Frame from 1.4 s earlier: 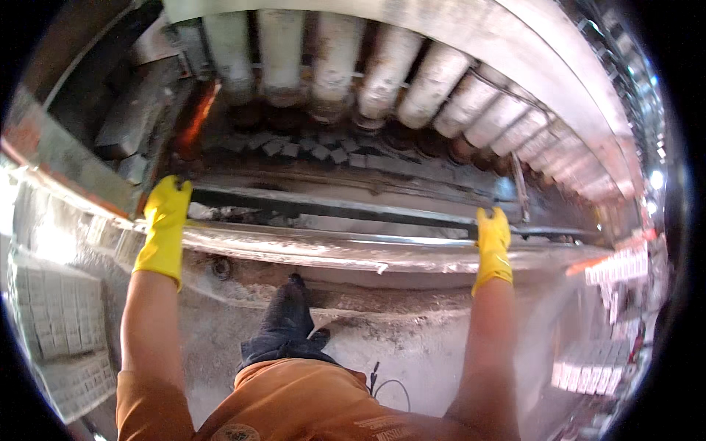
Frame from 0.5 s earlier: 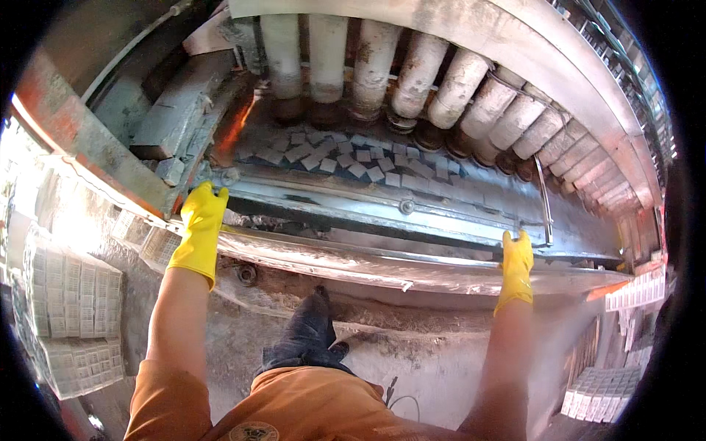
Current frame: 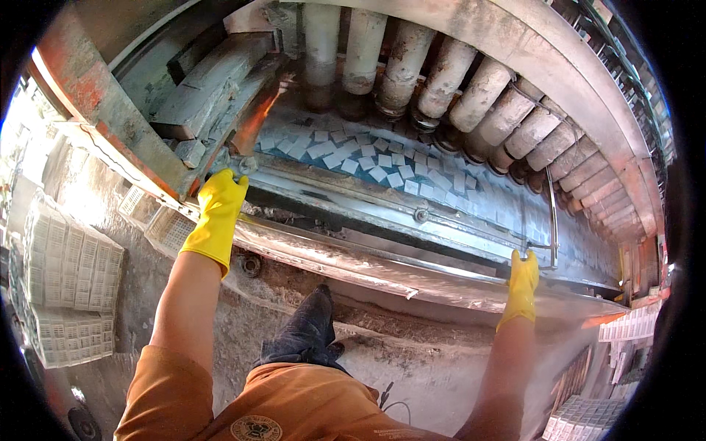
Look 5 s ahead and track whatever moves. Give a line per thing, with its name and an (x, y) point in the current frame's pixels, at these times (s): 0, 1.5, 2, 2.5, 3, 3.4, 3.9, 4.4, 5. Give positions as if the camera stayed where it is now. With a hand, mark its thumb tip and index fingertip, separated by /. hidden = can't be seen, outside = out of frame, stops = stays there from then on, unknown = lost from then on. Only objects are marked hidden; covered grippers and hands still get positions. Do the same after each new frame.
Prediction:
left hand: (244, 177)/(232, 179) (242, 165)/(231, 168) (242, 162)/(231, 165) (244, 153)/(231, 157) (249, 148)/(237, 152) (249, 150)/(236, 154) (246, 156)/(234, 160) (245, 161)/(233, 163) (244, 166)/(233, 168)
right hand: (515, 250)/(528, 252) (514, 235)/(526, 238) (513, 231)/(524, 233) (513, 221)/(523, 225) (514, 223)/(526, 222) (514, 222)/(525, 226) (515, 227)/(526, 231) (515, 232)/(526, 234) (516, 237)/(527, 239)

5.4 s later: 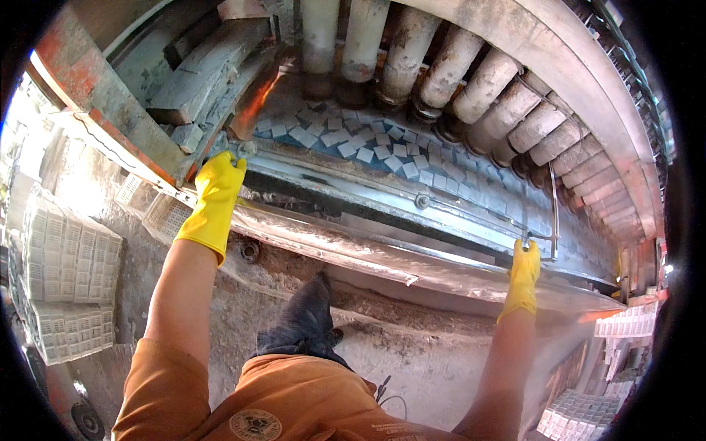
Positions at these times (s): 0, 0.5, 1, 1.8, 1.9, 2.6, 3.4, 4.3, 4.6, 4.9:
left hand: (243, 159)/(231, 162) (262, 186)/(254, 178) (295, 162)/(305, 145) (291, 163)/(287, 135) (288, 163)/(286, 135) (269, 141)/(269, 118) (262, 136)/(263, 113) (264, 120)/(263, 106) (265, 130)/(267, 113) (277, 132)/(279, 113)
right hand: (520, 239)/(529, 242) (454, 238)/(468, 228) (444, 258)/(453, 244) (445, 245)/(455, 233) (445, 244)/(456, 232) (452, 216)/(461, 204) (451, 189)/(460, 184) (449, 226)/(459, 210) (448, 230)/(459, 218) (449, 232)/(460, 220)

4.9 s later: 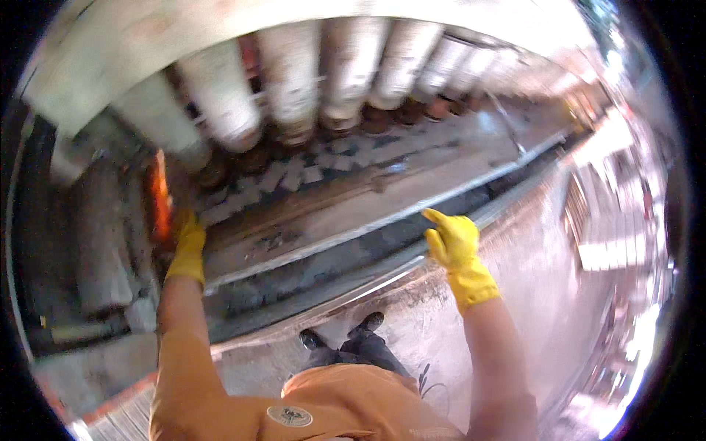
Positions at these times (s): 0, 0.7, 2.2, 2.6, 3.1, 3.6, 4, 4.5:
left hand: (202, 222)/(191, 203) (352, 263)/(344, 232) (481, 188)/(490, 162) (516, 169)/(523, 147) (525, 163)/(534, 143) (521, 152)/(523, 131) (540, 140)/(542, 124) (555, 138)/(558, 126)
right hand: (426, 232)/(429, 213) (403, 216)/(410, 204) (467, 366)/(461, 366) (528, 320)/(523, 320) (514, 332)/(508, 335) (563, 288)/(558, 289) (555, 287)/(553, 291) (572, 228)/(569, 232)

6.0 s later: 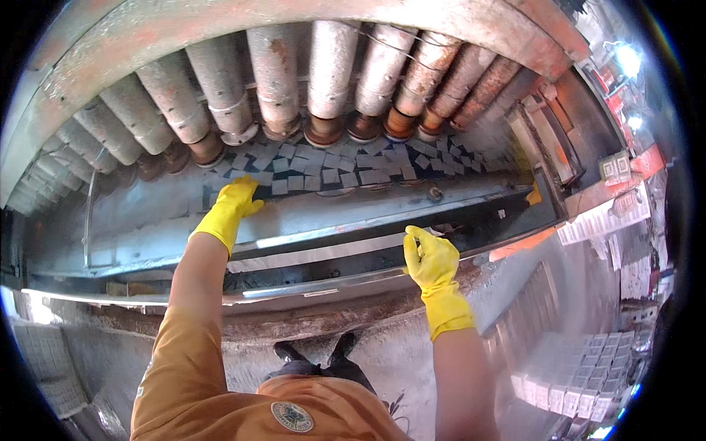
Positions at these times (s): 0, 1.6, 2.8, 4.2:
left hand: (259, 204)/(255, 181) (278, 190)/(271, 169) (223, 312)/(194, 288) outside
right hand: (408, 237)/(412, 229) (405, 247)/(411, 237) (390, 199)/(399, 198) (153, 236)/(144, 205)

